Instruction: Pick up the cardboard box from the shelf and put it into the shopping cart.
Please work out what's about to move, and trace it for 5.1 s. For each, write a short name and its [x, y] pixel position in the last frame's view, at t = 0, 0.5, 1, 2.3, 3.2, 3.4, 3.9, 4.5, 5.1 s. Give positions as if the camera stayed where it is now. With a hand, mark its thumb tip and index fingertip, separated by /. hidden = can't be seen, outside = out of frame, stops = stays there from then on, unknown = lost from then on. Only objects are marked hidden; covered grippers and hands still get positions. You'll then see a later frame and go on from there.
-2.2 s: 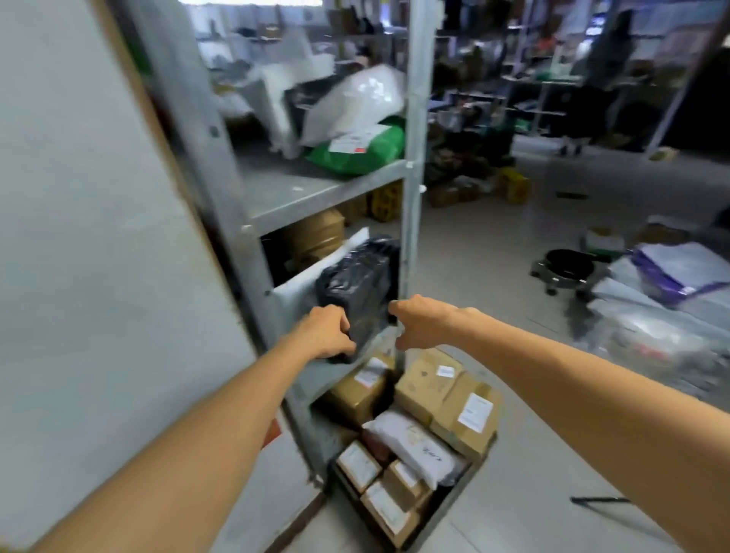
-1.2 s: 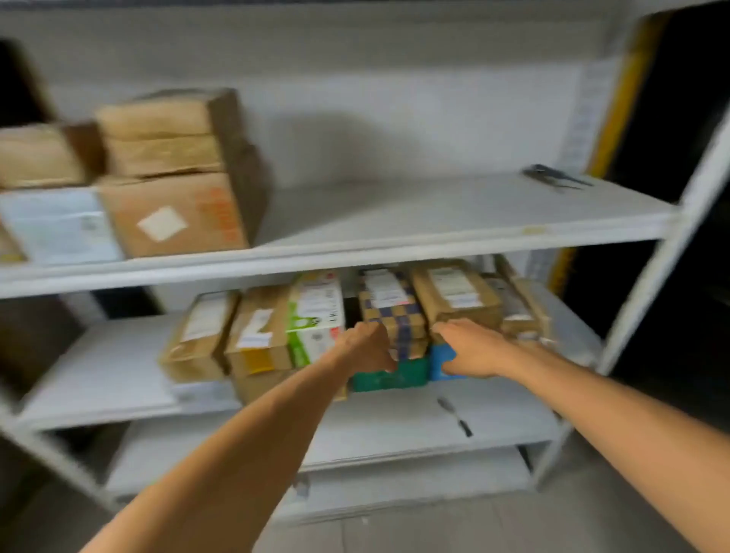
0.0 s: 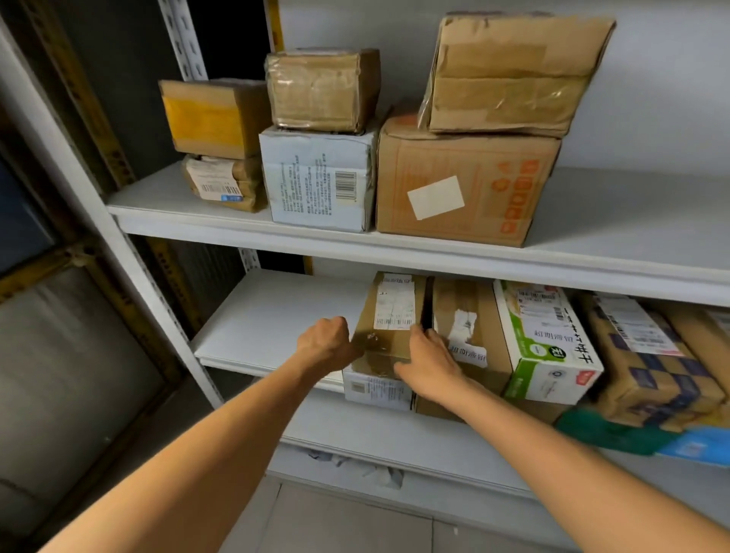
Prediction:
brown cardboard box with large white shipping label: [390, 319] [392, 318] [375, 325] hidden hidden hidden hidden hidden hidden
left hand: [366, 342]/[345, 334] [374, 329]/[365, 324] [348, 367]/[341, 320] unknown
right hand: [398, 363]/[413, 320] [385, 347]/[427, 321] [377, 389]/[412, 332] unknown

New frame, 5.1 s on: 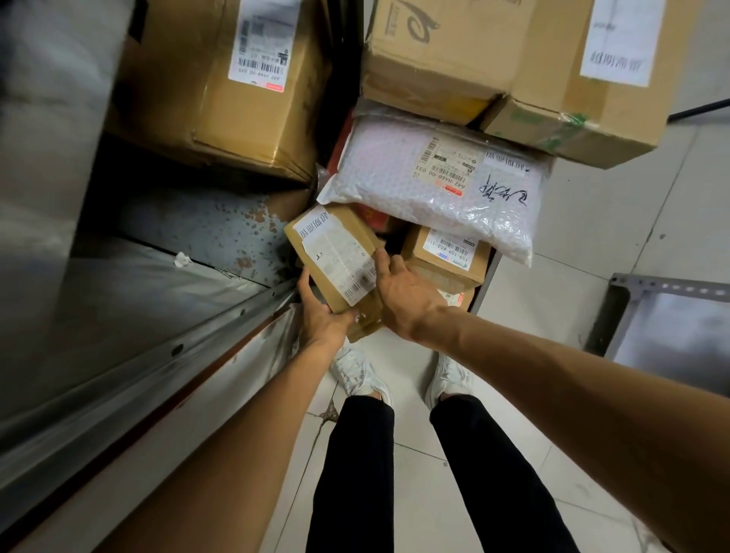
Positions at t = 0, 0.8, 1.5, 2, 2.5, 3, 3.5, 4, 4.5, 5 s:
brown cardboard box with large white shipping label: [338, 267] [353, 285] [353, 285] [353, 285] hidden hidden hidden hidden hidden hidden
left hand: [359, 314]/[312, 270] [448, 230]/[416, 170] unknown
right hand: [377, 308]/[376, 245] [514, 252]/[513, 162] unknown

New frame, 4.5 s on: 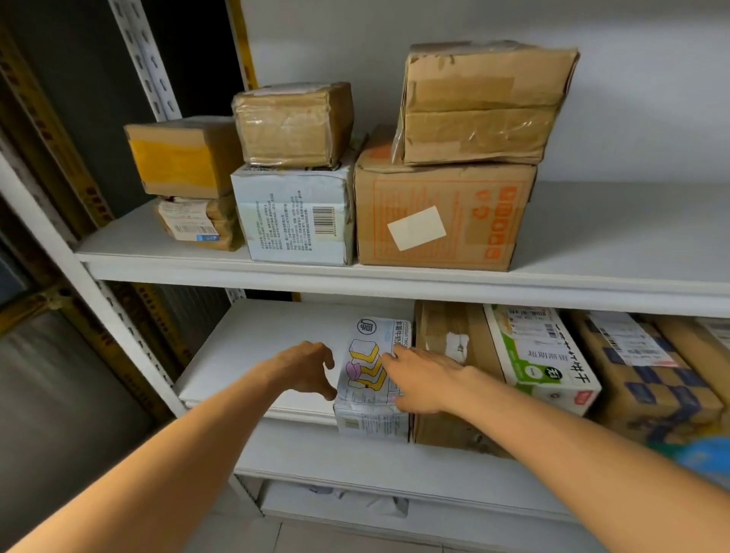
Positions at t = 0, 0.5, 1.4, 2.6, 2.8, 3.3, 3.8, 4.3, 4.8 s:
white box with yellow toast cartoon: [374, 377] [378, 376] [352, 366] [305, 388] [311, 383] [298, 355] [284, 384] [278, 345] [273, 350]
left hand: [336, 395]/[331, 364] [347, 381]/[334, 371] [330, 385]/[330, 366] [286, 421]/[266, 358] [293, 406]/[275, 349] [216, 340]/[280, 369] [239, 334]/[266, 358] [245, 359]/[248, 338] [243, 362]/[241, 344]
right hand: [397, 391]/[385, 358] [378, 393]/[382, 361] [359, 391]/[382, 335] [339, 385]/[330, 384] [345, 381]/[335, 379] [337, 335]/[320, 347] [313, 340]/[310, 365] [279, 369]/[284, 342] [274, 366]/[283, 344]

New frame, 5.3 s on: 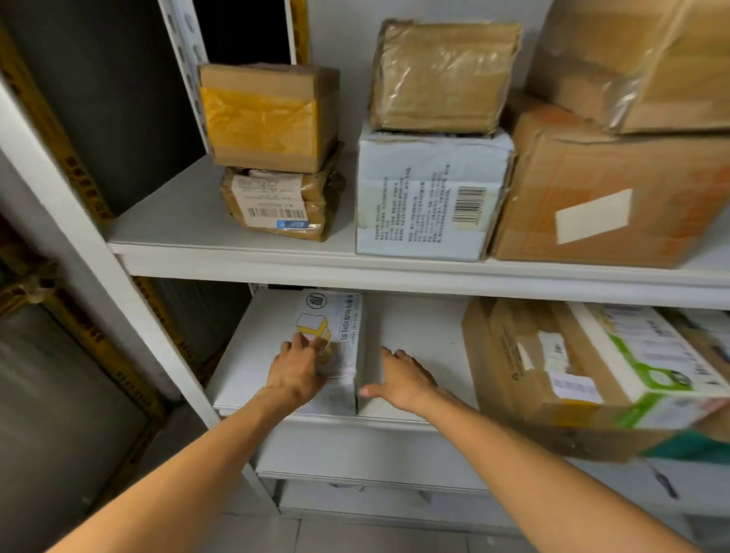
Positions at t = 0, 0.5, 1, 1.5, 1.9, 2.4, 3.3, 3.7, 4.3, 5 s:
brown cardboard box with torn label and yellow tape: [552, 365] [552, 365] [552, 365] [557, 358] [555, 359] [553, 362] [637, 422] outside hidden hidden
left hand: [323, 372]/[322, 336] [503, 417]/[487, 360] [584, 400]/[543, 371] [558, 396]/[526, 373] [556, 407]/[527, 374] [562, 435]/[520, 361] [629, 525]/[602, 411] outside unknown
right hand: [359, 388]/[382, 352] [541, 417]/[542, 351] [631, 462]/[626, 379] [642, 459]/[604, 391] [607, 422]/[623, 369] [617, 430]/[625, 372] [695, 533]/outside outside unknown

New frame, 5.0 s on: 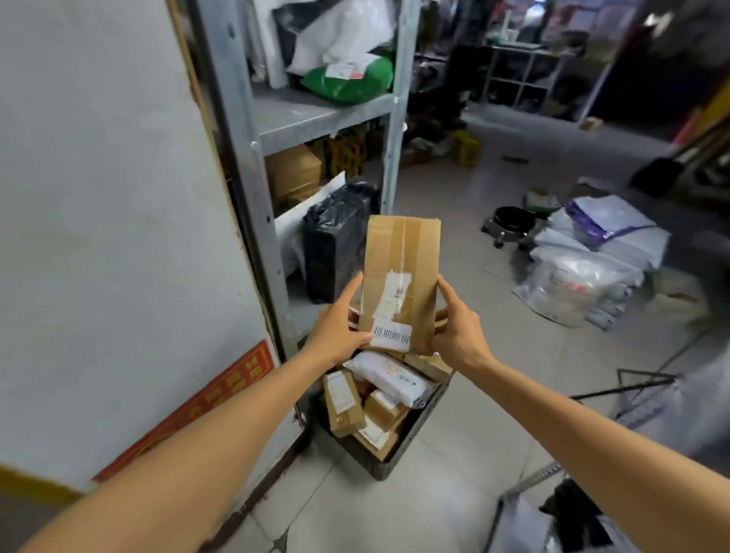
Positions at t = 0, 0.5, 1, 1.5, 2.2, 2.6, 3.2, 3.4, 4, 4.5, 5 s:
brown cardboard box with torn label and yellow tape: [399, 284] [404, 299] [387, 339] [382, 355] [388, 360] [397, 350] [392, 364] stops
left hand: [374, 336]/[361, 270] [392, 314]/[382, 295] [387, 353]/[373, 337] [387, 375]/[369, 361] [381, 364]/[382, 357] [389, 344]/[392, 334] [355, 317]/[349, 302] [301, 350]/[292, 336] unknown
right hand: [427, 345]/[436, 274] [425, 330]/[431, 289] [398, 357]/[408, 330] [389, 384]/[400, 347] [399, 383]/[401, 352] [408, 364]/[412, 343] [408, 322]/[407, 311] [370, 334]/[365, 315] outside unknown

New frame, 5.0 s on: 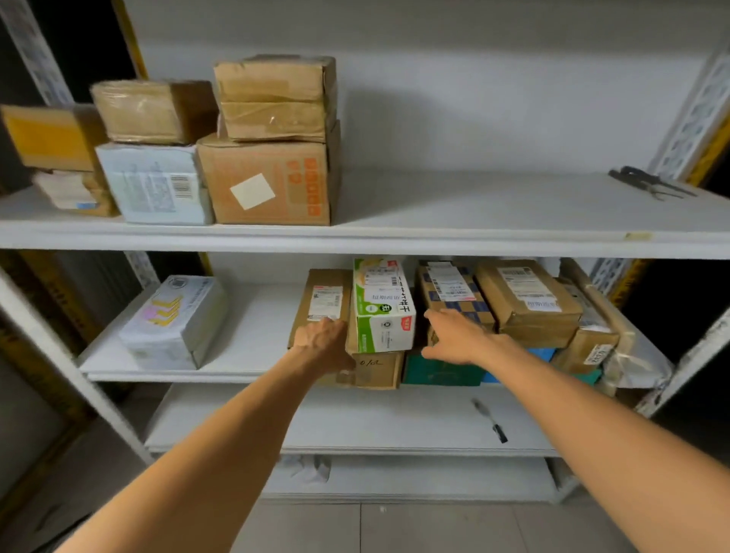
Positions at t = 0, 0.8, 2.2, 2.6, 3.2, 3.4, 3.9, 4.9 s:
green and white printed carton: [382, 303] [384, 308] [436, 338] [728, 496] hidden hidden hidden hidden
left hand: [356, 360]/[345, 336] [373, 303]/[367, 301] [400, 378]/[410, 329] [649, 529]/[681, 452] unknown
right hand: [421, 351]/[422, 318] [389, 307]/[397, 294] [435, 388]/[451, 336] outside unknown

